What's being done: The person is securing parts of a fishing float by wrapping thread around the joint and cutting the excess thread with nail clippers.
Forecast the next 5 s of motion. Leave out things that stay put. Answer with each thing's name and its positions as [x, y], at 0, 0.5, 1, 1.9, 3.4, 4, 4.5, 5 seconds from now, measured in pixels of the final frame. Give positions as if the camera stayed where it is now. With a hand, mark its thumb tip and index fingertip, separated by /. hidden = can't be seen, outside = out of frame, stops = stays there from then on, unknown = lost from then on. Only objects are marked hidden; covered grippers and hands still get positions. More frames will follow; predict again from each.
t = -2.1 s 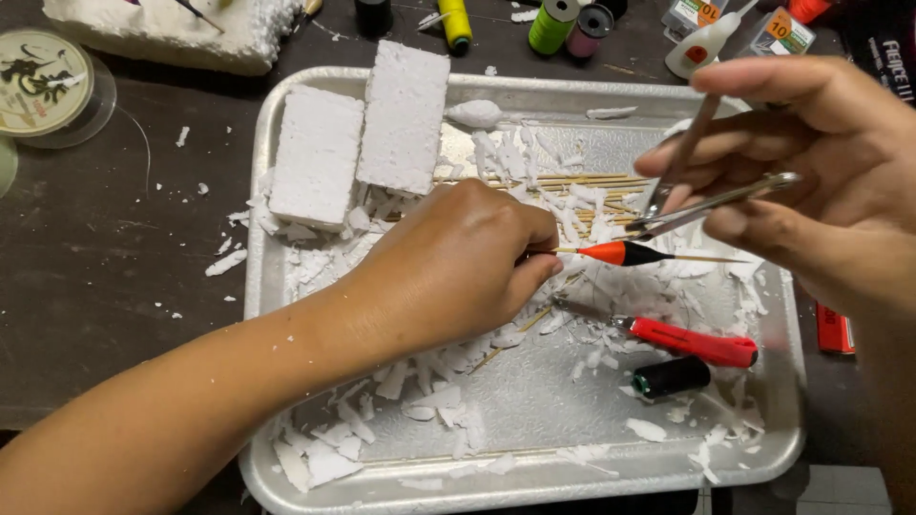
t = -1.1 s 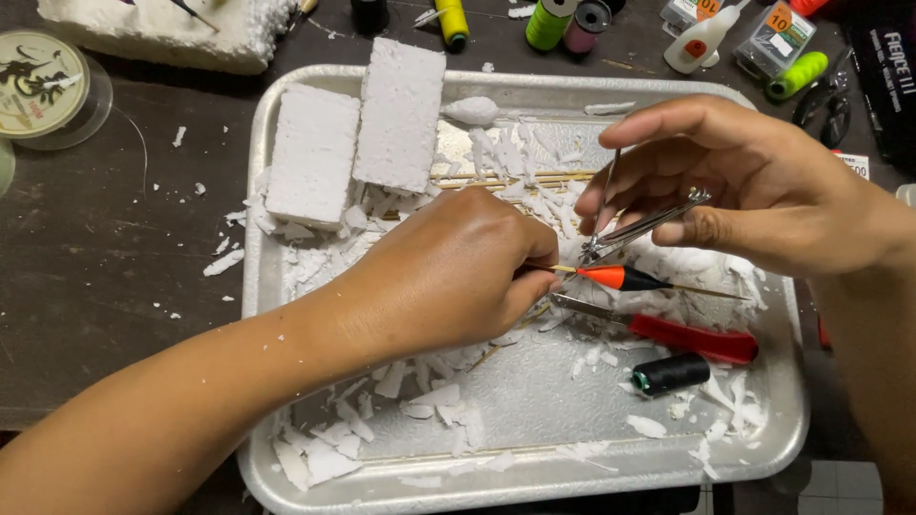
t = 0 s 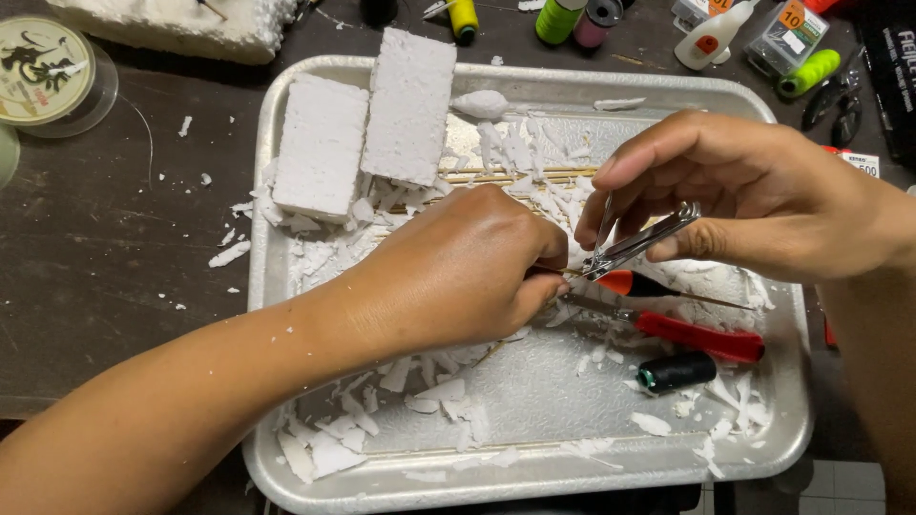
orange and black fishing float: [631, 283] [630, 282] [631, 285] [636, 244] [682, 187] [672, 176] [669, 192] [679, 198]
metal nail clippers: [637, 240] [629, 244] [623, 251] [885, 90] [846, 177] stops
left hand: [556, 285]/[530, 295] [548, 280]/[530, 294] [554, 282]/[535, 298] [563, 252]/[541, 269] [588, 208]/[585, 201] [587, 198]/[583, 203] [578, 185]/[577, 187] [582, 187]/[576, 199]
right hand: [657, 246]/[599, 187] [651, 250]/[601, 202] [645, 264]/[629, 232] [849, 98]/[852, 94] [595, 254]/[567, 197] [581, 256]/[574, 248] [626, 294]/[621, 288] [631, 297]/[629, 291]

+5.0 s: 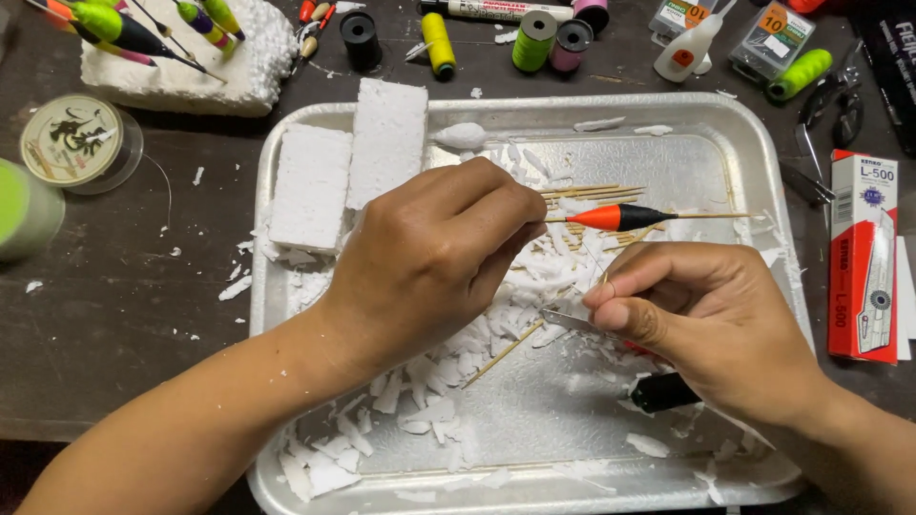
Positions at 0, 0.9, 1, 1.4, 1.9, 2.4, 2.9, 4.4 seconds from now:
orange and black fishing float: [620, 217] [624, 222] [625, 222] [629, 224] [626, 228] [635, 230] [633, 212] [613, 197]
left hand: [529, 211]/[521, 223] [538, 215]/[528, 222] [538, 211]/[525, 226] [544, 217]/[524, 232] [548, 218]/[513, 243] [547, 222]/[523, 242] [549, 217]/[522, 228] [527, 212]/[550, 204]
right hand: [595, 314]/[595, 308] [568, 317]/[567, 304] [566, 315]/[569, 305] [562, 306]/[569, 295] [561, 311]/[568, 303] [562, 304]/[568, 291] [566, 301]/[573, 294] [572, 284]/[533, 266]

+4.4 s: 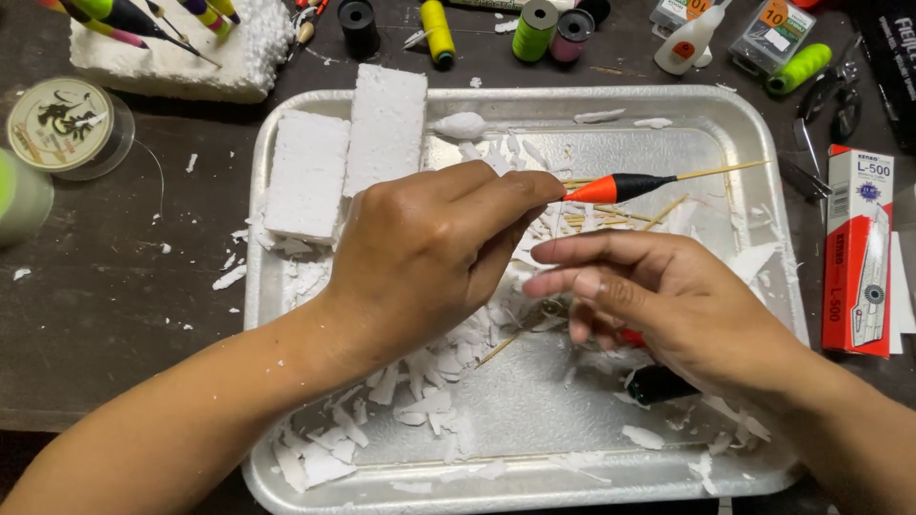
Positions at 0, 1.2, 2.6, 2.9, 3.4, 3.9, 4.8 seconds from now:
orange and black fishing float: [615, 187] [623, 199] [629, 197] [635, 204] stops
left hand: [528, 202]/[551, 195] [531, 209]/[523, 218] [542, 208]/[538, 205] [536, 217]/[527, 216] [542, 218]/[532, 221] stops
right hand: [571, 277]/[531, 258] [561, 304]/[555, 298] [570, 291]/[566, 292] stops

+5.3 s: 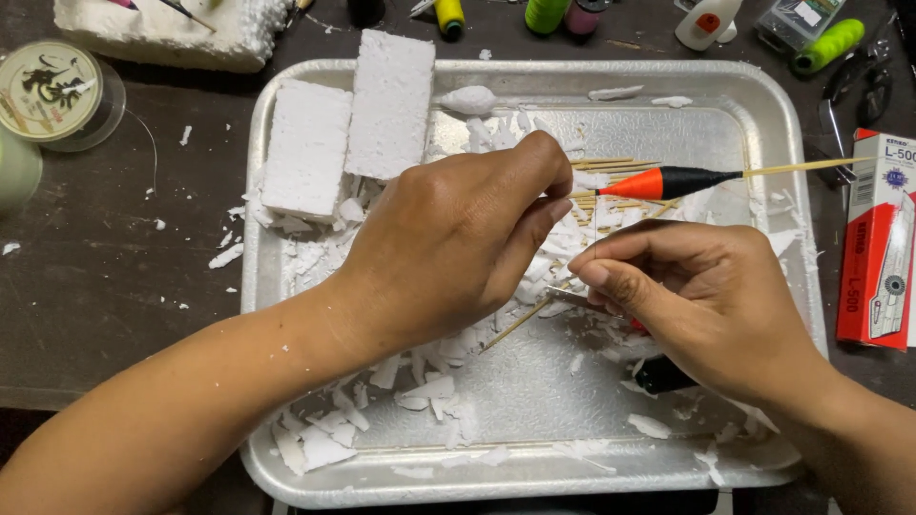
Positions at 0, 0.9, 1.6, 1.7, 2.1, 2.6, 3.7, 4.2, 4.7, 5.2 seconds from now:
orange and black fishing float: [661, 183] [662, 182] [649, 176] [648, 174] [654, 180] [647, 182] [639, 179] [630, 184] [644, 180] [647, 176]
left hand: [561, 201]/[545, 195] [570, 198]/[564, 190] [554, 190]/[558, 186] [550, 190]/[556, 184] [551, 194]/[552, 198] [558, 195]/[551, 194] [553, 184]/[533, 188] [531, 204]/[535, 191] [549, 191]/[549, 188] [557, 185]/[548, 183]
right hand: [583, 266]/[575, 278] [587, 268]/[580, 276] [612, 264]/[605, 266] [607, 265]/[600, 264] [587, 269]/[583, 280] [584, 274]/[576, 282] [588, 275]/[580, 280] [579, 276]/[574, 277] stops

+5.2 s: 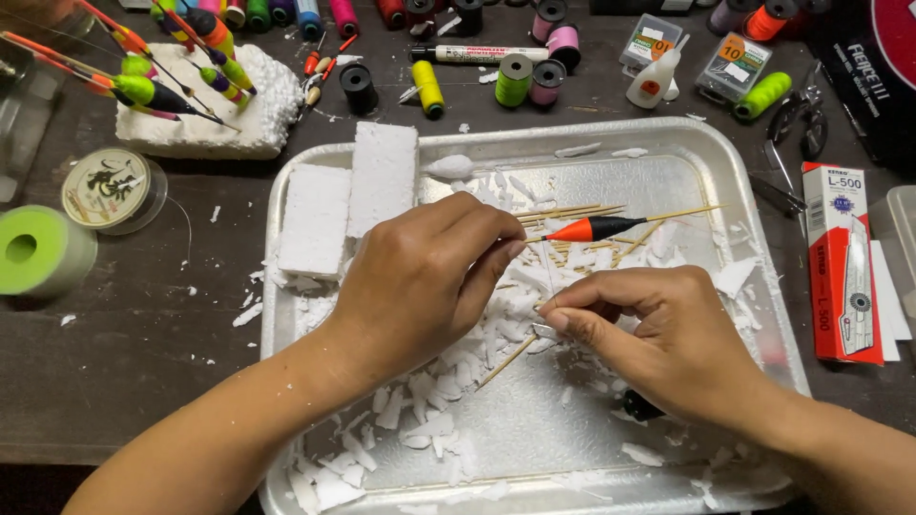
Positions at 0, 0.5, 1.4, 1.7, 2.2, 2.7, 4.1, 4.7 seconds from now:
right hand: [552, 317]/[548, 319] [574, 310]/[568, 304] [555, 315]/[550, 308] stops

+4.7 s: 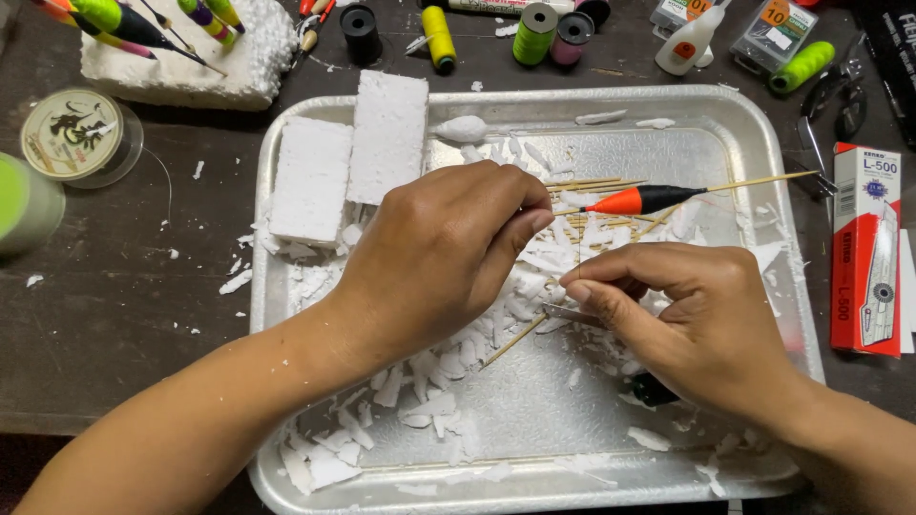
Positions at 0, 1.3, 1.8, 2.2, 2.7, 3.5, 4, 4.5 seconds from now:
orange and black fishing float: [640, 199] [628, 198] [629, 194] [629, 199] [630, 203] [627, 200] stops
left hand: [549, 214]/[535, 215] [538, 208]/[527, 211] [541, 209]/[528, 210] [535, 204]/[522, 207] [532, 220]/[530, 215] [538, 211]/[526, 215] [527, 207]/[523, 211] [528, 213]/[523, 220]
right hand: [575, 290]/[570, 288] [578, 289]/[573, 284] [576, 289]/[572, 284] [575, 291]/[571, 286] [575, 291]/[573, 289] [576, 288]/[575, 286] [611, 268]/[607, 267] [582, 290]/[579, 285]

